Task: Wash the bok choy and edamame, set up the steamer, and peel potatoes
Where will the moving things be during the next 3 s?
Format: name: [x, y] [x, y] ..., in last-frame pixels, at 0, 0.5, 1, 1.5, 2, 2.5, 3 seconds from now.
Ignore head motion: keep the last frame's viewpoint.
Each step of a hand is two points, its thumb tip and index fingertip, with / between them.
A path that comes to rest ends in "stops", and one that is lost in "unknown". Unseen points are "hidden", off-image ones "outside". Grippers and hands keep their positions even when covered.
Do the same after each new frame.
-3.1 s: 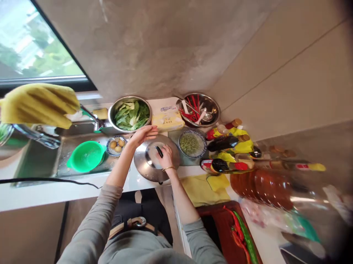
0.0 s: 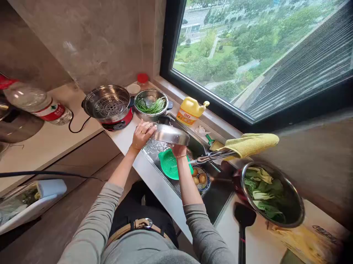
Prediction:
steel pot lid with black handle: [170, 134] [167, 132] [155, 139] [57, 134] [24, 142] [27, 140] [17, 139]
left hand: [153, 131]/[155, 127] [149, 127]/[153, 123] [136, 135]/[137, 132] [36, 156]/[37, 155] [16, 160]/[16, 159] [26, 157]/[28, 158] [46, 132]/[40, 129]
right hand: [176, 139]/[168, 142] [174, 150]/[172, 149] [171, 153]/[170, 152] [90, 130]/[93, 130] [53, 132]/[54, 131] [46, 137]/[55, 128] [81, 127]/[83, 130]

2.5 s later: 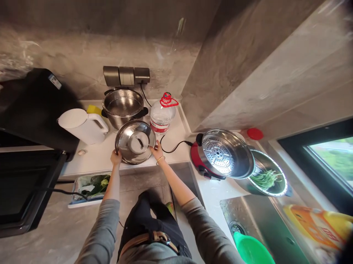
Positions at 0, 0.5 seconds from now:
left hand: [120, 151]/[119, 151] [157, 148]/[154, 141]
right hand: [149, 147]/[155, 140] [187, 161]/[187, 164]

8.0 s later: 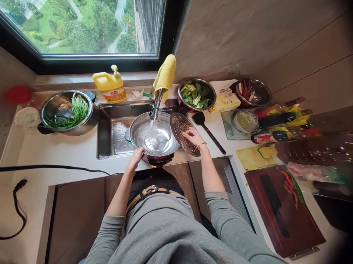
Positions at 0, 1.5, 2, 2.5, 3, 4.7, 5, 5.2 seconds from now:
left hand: [145, 149]/[143, 149] [144, 157]/[144, 153] stops
right hand: [181, 133]/[186, 136] [185, 139]/[188, 141] stops

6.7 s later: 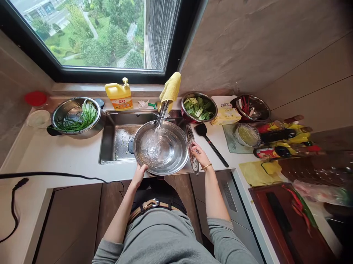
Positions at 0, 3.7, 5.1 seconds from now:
red and steel electric steamer pot: [161, 148] hidden [50, 170]
perforated steel steamer tray: [192, 149] [159, 151] [65, 159]
right hand: [191, 149]/[192, 152] [165, 150]/[163, 144] [75, 154]/[84, 150]

